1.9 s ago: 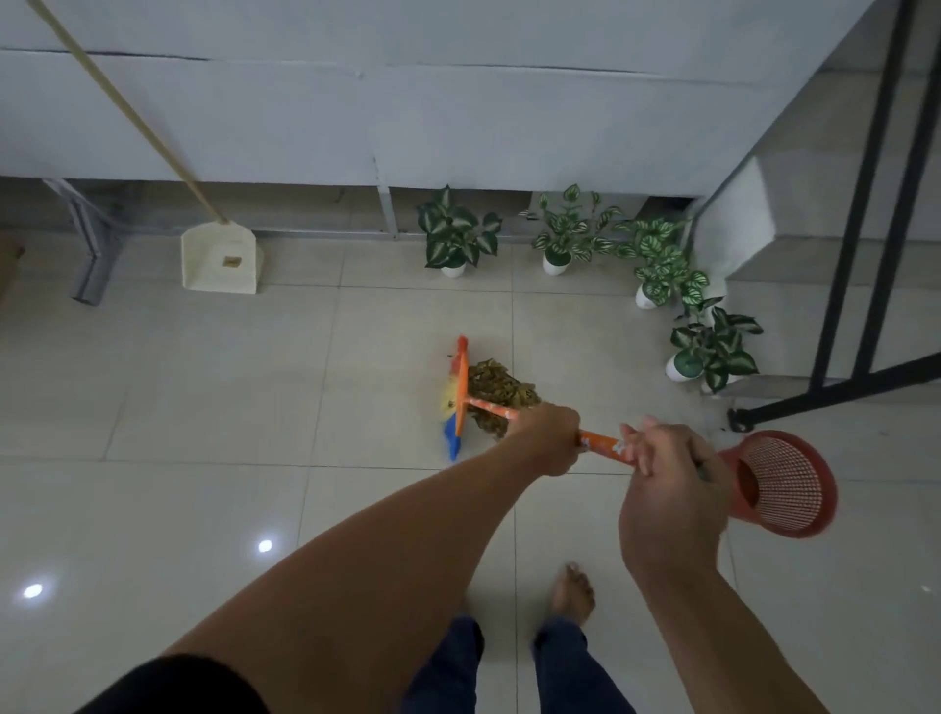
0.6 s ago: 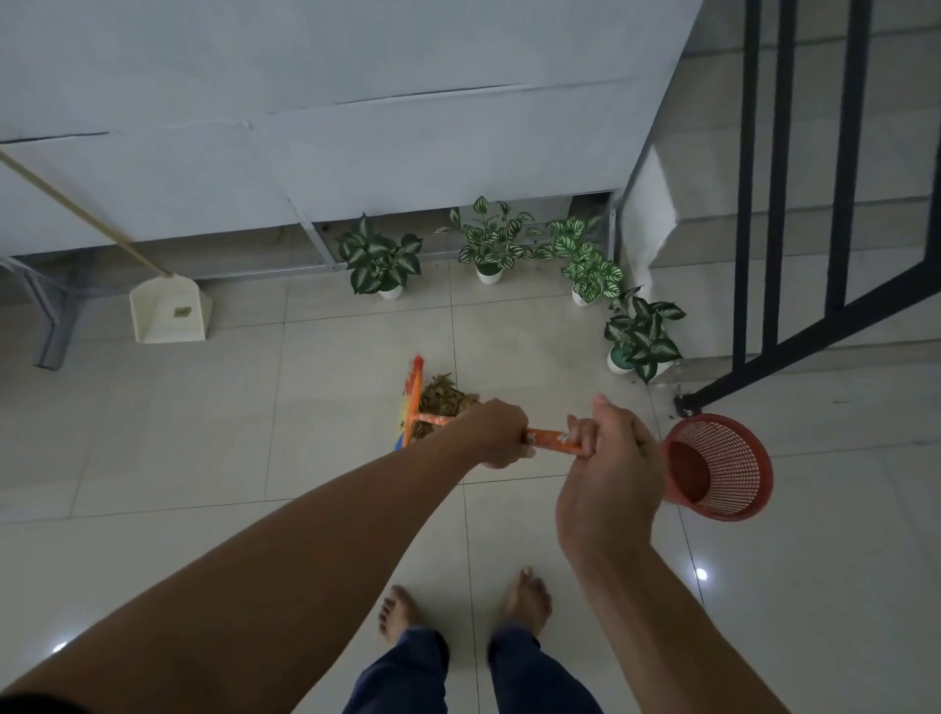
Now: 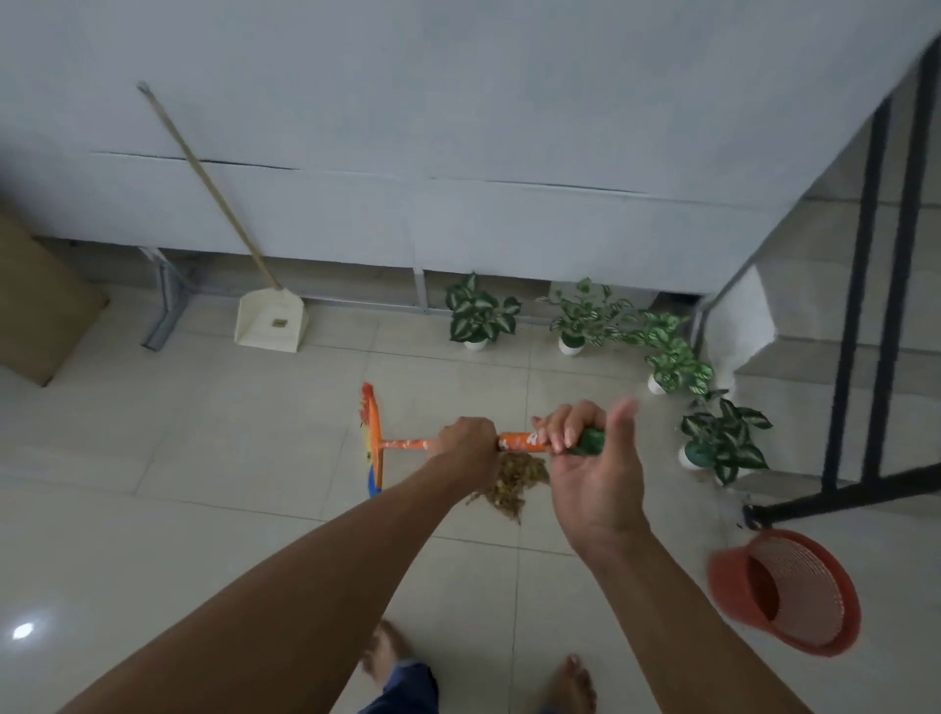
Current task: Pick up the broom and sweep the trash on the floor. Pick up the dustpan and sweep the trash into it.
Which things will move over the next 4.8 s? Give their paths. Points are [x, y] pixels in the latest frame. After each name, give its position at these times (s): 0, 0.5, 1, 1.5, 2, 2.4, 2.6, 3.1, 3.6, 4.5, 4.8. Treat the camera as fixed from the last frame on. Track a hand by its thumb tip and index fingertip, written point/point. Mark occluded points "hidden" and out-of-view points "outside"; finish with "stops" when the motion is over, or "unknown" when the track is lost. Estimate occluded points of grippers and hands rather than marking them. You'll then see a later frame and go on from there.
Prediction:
orange broom with multicolored bristles: [416, 445] [204, 393] [220, 332] [207, 227] [146, 164] [146, 158] [154, 167] [196, 199] [244, 259] [342, 454] [431, 480]
cream long-handled dustpan: [271, 317] [271, 317] [271, 317] [271, 317] [271, 317] [272, 315] [271, 313] [275, 309] [291, 344] [378, 452] [397, 470]
left hand: [489, 448]/[486, 451] [286, 414]/[290, 403] [222, 338]/[226, 314] [140, 172]/[140, 171] [148, 124]/[132, 115] [173, 118]/[170, 119] [167, 119]/[165, 125] [135, 118]/[120, 118] [130, 164]/[127, 179] [224, 328]/[211, 350] [285, 357]/[270, 381]
right hand: [628, 394]/[571, 448] [260, 396]/[265, 414] [250, 334]/[249, 338] [225, 231]/[217, 229] [159, 163]/[150, 155] [154, 157]/[147, 150] [162, 167]/[158, 163] [200, 197]/[207, 202] [253, 273]/[258, 279] [359, 531]/[361, 526] [448, 541]/[448, 540]

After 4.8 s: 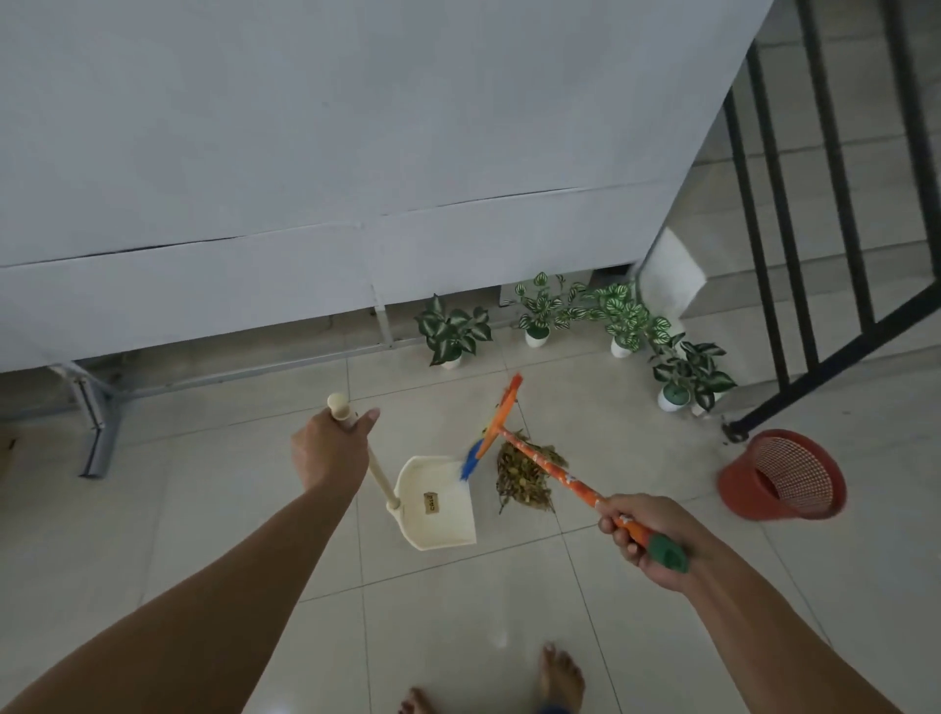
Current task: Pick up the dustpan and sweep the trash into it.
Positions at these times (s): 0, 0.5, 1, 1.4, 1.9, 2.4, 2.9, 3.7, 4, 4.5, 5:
orange broom with multicolored bristles: [551, 468] [631, 463] [643, 471] [632, 489] [609, 497] [564, 475] [589, 466] [585, 440] [612, 463] [650, 473] [629, 504]
cream long-handled dustpan: [431, 502] [446, 510] [454, 509] [454, 520] [454, 533] [457, 535] [450, 532] [450, 514] [448, 519] [446, 511] [444, 512]
pile of dried leaves: [525, 474] [562, 466] [580, 474] [570, 484] [565, 488] [553, 479] stops
left hand: [371, 404]/[358, 433] [446, 414]/[430, 436] [458, 411]/[440, 433] [453, 430]/[435, 450] [425, 457]/[409, 463] [408, 458]/[391, 464] [405, 448]/[390, 456] [411, 426]/[396, 431] [404, 429]/[391, 434] [407, 417]/[390, 422] [397, 418]/[378, 418]
right hand: [594, 512]/[590, 514] [662, 498]/[660, 500] [668, 506]/[659, 507] [653, 525]/[640, 534] [621, 530]/[620, 535] [580, 506]/[575, 509] [616, 513]/[605, 509] [604, 474]/[596, 471] [636, 482]/[629, 482] [686, 524]/[685, 528] [699, 585]/[696, 577]

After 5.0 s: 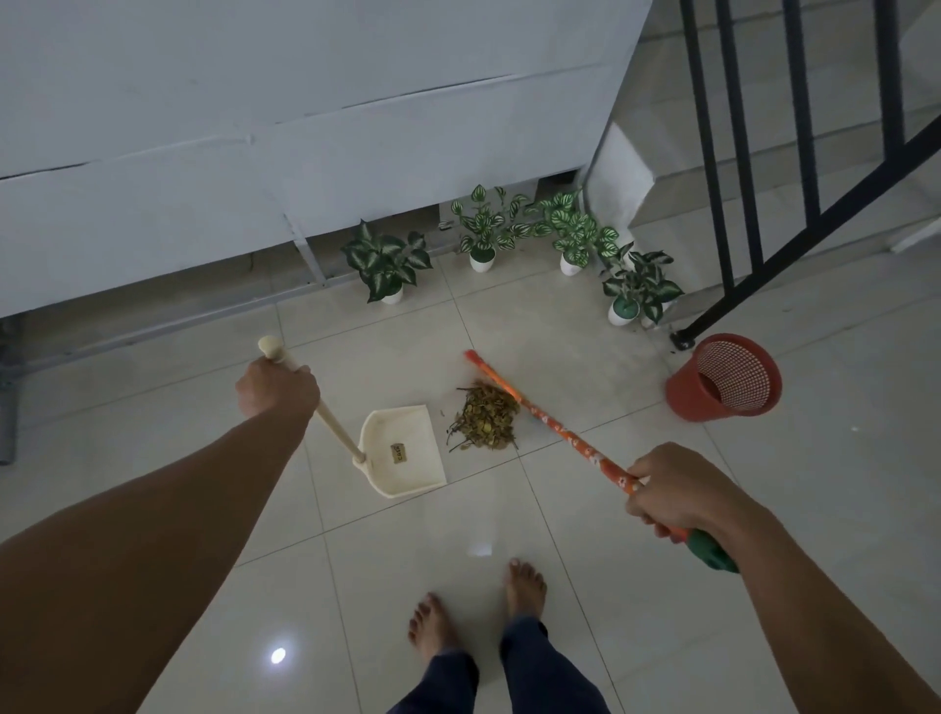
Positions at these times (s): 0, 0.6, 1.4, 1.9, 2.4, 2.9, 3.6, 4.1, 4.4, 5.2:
orange broom with multicolored bristles: [566, 434] [548, 459] [559, 478] [542, 512] [547, 519] [539, 528] [524, 527] [538, 544] [493, 554] [498, 549]
cream long-handled dustpan: [398, 452] [391, 459] [384, 470] [384, 474] [393, 476] [411, 476] [411, 477] [404, 482] [401, 487] [396, 490]
pile of dried leaves: [487, 417] [474, 439] [464, 452] [455, 463] [463, 460] [426, 477] [422, 477] [415, 483] [404, 486] [399, 488]
left hand: [303, 369]/[280, 372] [304, 370]/[284, 372] [309, 380]/[288, 380] [309, 385]/[289, 384] [315, 388]/[295, 387] [326, 388]/[303, 387] [326, 394]/[305, 392] [320, 401]/[301, 399] [318, 406]/[299, 405] [310, 414]/[290, 410]
right hand: [636, 509]/[634, 501] [617, 509]/[616, 500] [625, 562]/[614, 527] [612, 589]/[606, 562] [597, 606]/[590, 595] [621, 625]/[600, 568] [593, 618]/[575, 566] [577, 639]/[566, 627] [555, 651]/[537, 596] [571, 657]/[553, 601]

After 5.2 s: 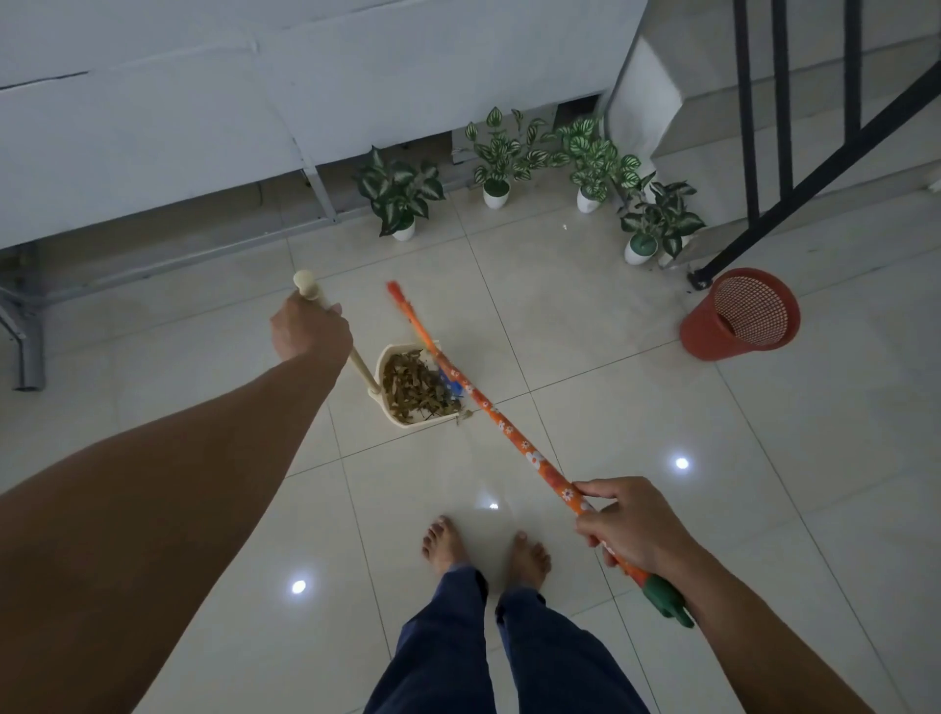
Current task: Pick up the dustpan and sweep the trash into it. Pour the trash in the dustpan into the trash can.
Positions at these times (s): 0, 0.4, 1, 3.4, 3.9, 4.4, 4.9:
orange broom with multicolored bristles: [515, 436] [529, 439] [544, 415] [459, 486] [517, 491] [800, 519] outside
cream long-handled dustpan: [415, 386] [419, 383] [426, 382] hidden hidden [542, 483] outside
pile of dried leaves: [418, 387] [425, 384] [426, 385] hidden hidden [536, 480] outside
right hand: [583, 526]/[566, 482] [571, 530]/[552, 503] [586, 504]/[572, 466] [494, 554]/[488, 544] [561, 572]/[553, 559] [847, 609]/[830, 599] outside

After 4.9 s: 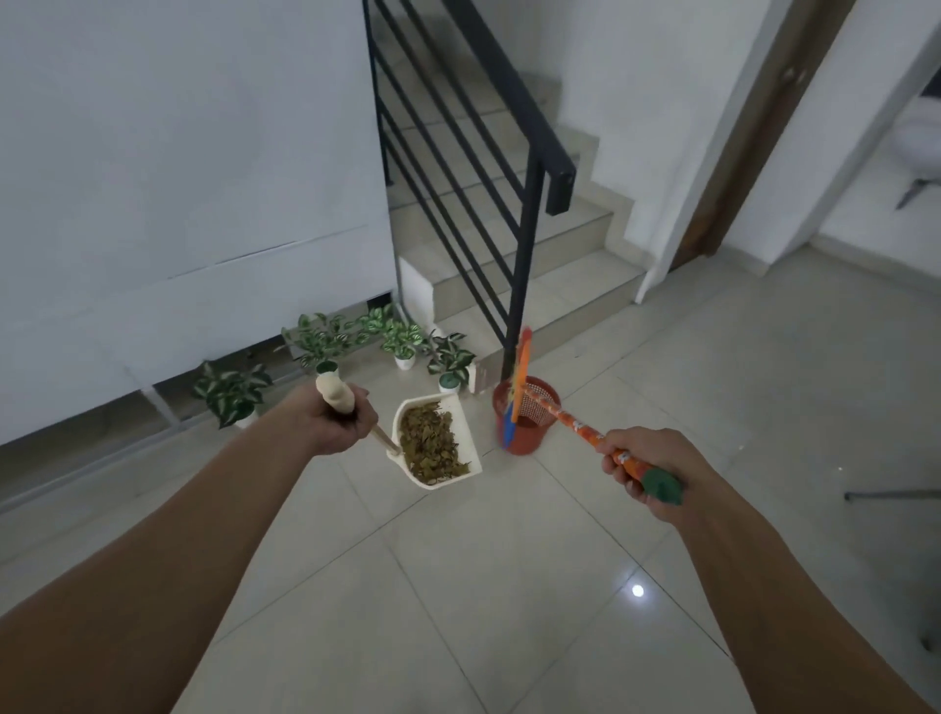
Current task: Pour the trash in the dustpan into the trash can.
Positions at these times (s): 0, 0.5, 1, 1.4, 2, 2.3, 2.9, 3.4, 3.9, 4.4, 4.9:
orange broom with multicolored bristles: [568, 420] [660, 377] [683, 339] [672, 333] [673, 338] [670, 335] [679, 344] [680, 345] [686, 355] [686, 358] [666, 359]
cream long-handled dustpan: [434, 440] [561, 378] [587, 316] [590, 309] [580, 326] [585, 327] [590, 335] [595, 327] [587, 331] [597, 335] [565, 363]
pile of dried leaves: [431, 443] [538, 406] [553, 356] [541, 348] [525, 361] [531, 366] [545, 399] [546, 411] stops
left hand: [362, 400]/[362, 394] [491, 330]/[490, 324] [535, 296]/[530, 298] [538, 320]/[539, 321] [552, 359]/[550, 356] [563, 368]/[563, 364] [575, 381]/[571, 379] [577, 376]/[575, 372] [573, 401]/[564, 389] [573, 394]/[567, 387] [528, 386]/[529, 383]
right hand: [597, 452]/[595, 454] [687, 397]/[684, 400] [706, 361]/[703, 366] [695, 358]/[690, 361] [697, 360]/[693, 364] [694, 358]/[690, 362] [702, 369]/[699, 373] [702, 368]/[699, 374] [711, 382]/[706, 385] [709, 383]/[705, 389] [691, 382]/[683, 381]

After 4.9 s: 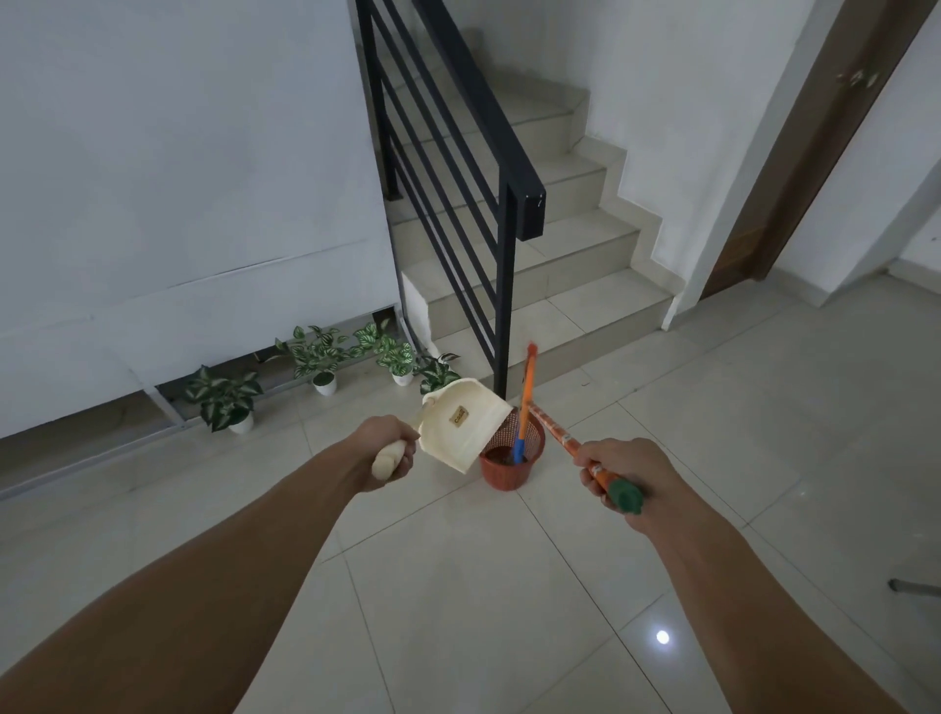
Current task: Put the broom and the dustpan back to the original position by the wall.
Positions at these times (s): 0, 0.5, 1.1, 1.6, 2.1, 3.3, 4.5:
orange broom with multicolored bristles: [557, 433] [353, 552] [77, 628] outside outside outside outside
cream long-handled dustpan: [460, 420] [275, 523] outside outside outside outside outside
left hand: [414, 443]/[412, 441] [228, 546]/[229, 541] outside outside outside outside outside
right hand: [581, 464]/[576, 462] [379, 579]/[376, 575] [101, 625]/[102, 628] outside outside outside outside

